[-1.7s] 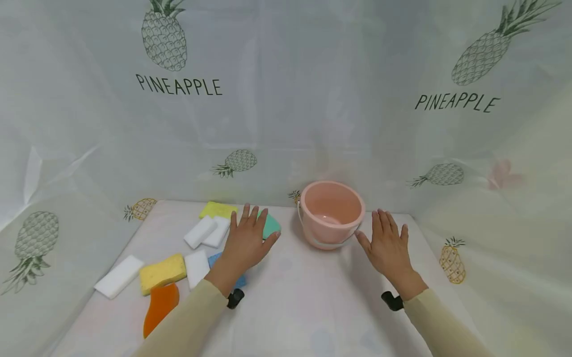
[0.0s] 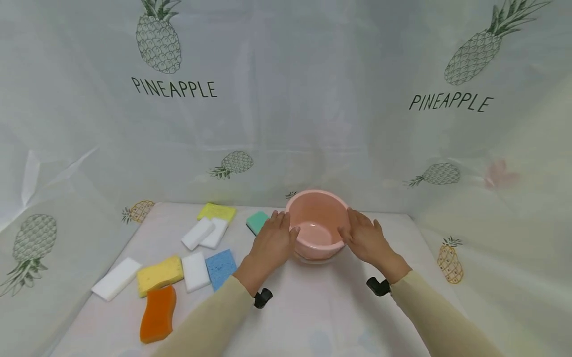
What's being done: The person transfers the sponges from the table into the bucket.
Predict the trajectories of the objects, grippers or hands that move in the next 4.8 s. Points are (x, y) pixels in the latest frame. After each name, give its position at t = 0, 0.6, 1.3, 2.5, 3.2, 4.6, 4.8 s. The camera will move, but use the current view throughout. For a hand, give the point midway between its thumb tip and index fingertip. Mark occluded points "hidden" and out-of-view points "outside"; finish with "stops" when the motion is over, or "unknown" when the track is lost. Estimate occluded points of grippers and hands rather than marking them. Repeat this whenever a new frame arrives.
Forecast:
pink plastic bucket: (317, 226) (318, 225) (321, 240) (316, 251) stops
left hand: (294, 222) (295, 208) (297, 227) (291, 238) (287, 241) (224, 262) (222, 265)
right hand: (348, 219) (347, 213) (350, 224) (347, 240) stops

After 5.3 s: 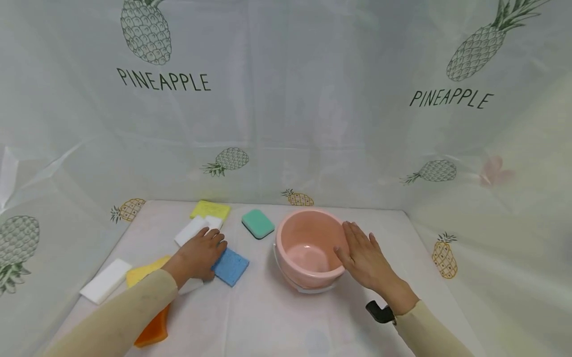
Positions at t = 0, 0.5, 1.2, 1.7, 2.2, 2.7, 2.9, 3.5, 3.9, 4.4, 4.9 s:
blue sponge: (229, 266) (230, 259) (237, 231) (252, 213) (291, 213) (307, 215) (310, 219) (315, 234) (318, 239) (320, 241) (309, 262)
left hand: (217, 264) (215, 261) (220, 237) (236, 218) (276, 220) (292, 224) (295, 225) (304, 236) (307, 240) (310, 241) (304, 231)

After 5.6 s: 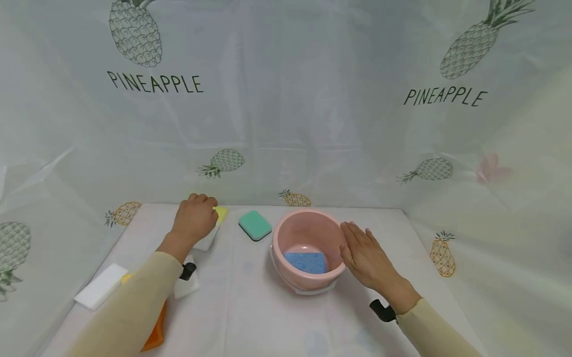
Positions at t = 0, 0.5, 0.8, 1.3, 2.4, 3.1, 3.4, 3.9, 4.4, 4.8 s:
thin lemon-yellow sponge: (218, 213) (218, 213) (218, 213) (211, 208) (210, 210) (207, 209) (206, 208) (218, 203) (248, 201) (277, 210)
left hand: (212, 210) (190, 212) (188, 210) (198, 209) (198, 212) (191, 212) (191, 212) (203, 208) (232, 206) (261, 214)

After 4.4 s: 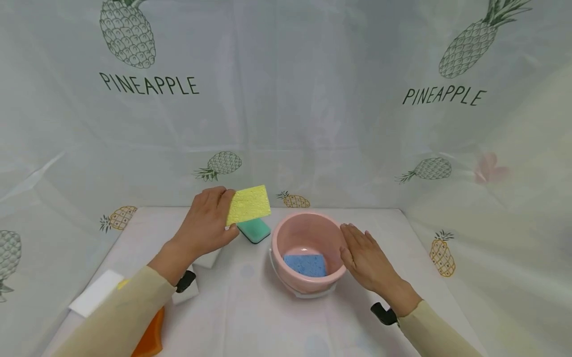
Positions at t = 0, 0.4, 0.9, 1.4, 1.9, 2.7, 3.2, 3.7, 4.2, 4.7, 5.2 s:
thin lemon-yellow sponge: (247, 205) (275, 214) (296, 224) (310, 237) (315, 244) (305, 263) stops
left hand: (230, 209) (259, 217) (288, 227) (300, 240) (304, 245) (305, 244) (281, 225) (211, 226) (183, 242) (182, 253) (181, 253)

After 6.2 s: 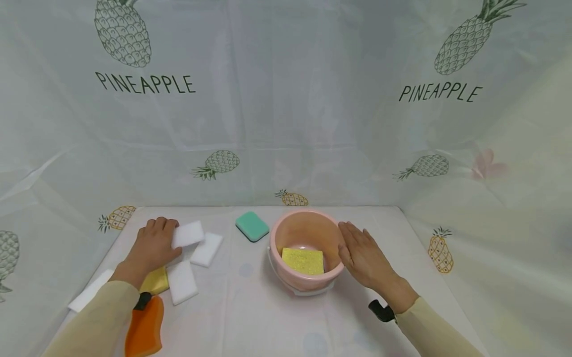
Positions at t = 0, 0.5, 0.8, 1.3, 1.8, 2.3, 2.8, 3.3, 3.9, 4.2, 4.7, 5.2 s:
white rectangular sponge: (185, 235) (188, 227) (195, 224) (216, 215) (264, 216) (295, 220) (307, 231) (309, 237) (304, 252) stops
left hand: (173, 239) (172, 230) (180, 227) (204, 218) (256, 220) (288, 225) (299, 234) (303, 239) (305, 241) (301, 230) (236, 222) (200, 246)

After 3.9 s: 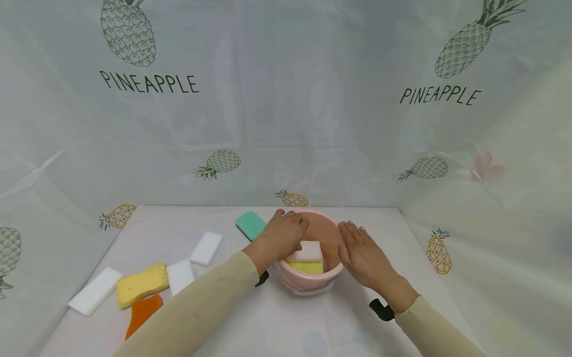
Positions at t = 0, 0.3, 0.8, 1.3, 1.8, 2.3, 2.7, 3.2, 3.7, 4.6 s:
white rectangular sponge: (206, 248) (206, 248) (206, 248) (206, 248) (206, 248) (211, 246) (215, 243) (226, 224) (244, 214) (280, 212)
left hand: (305, 240) (301, 230) (237, 222) (201, 245) (199, 262) (198, 260) (201, 251) (212, 231) (229, 219) (266, 215)

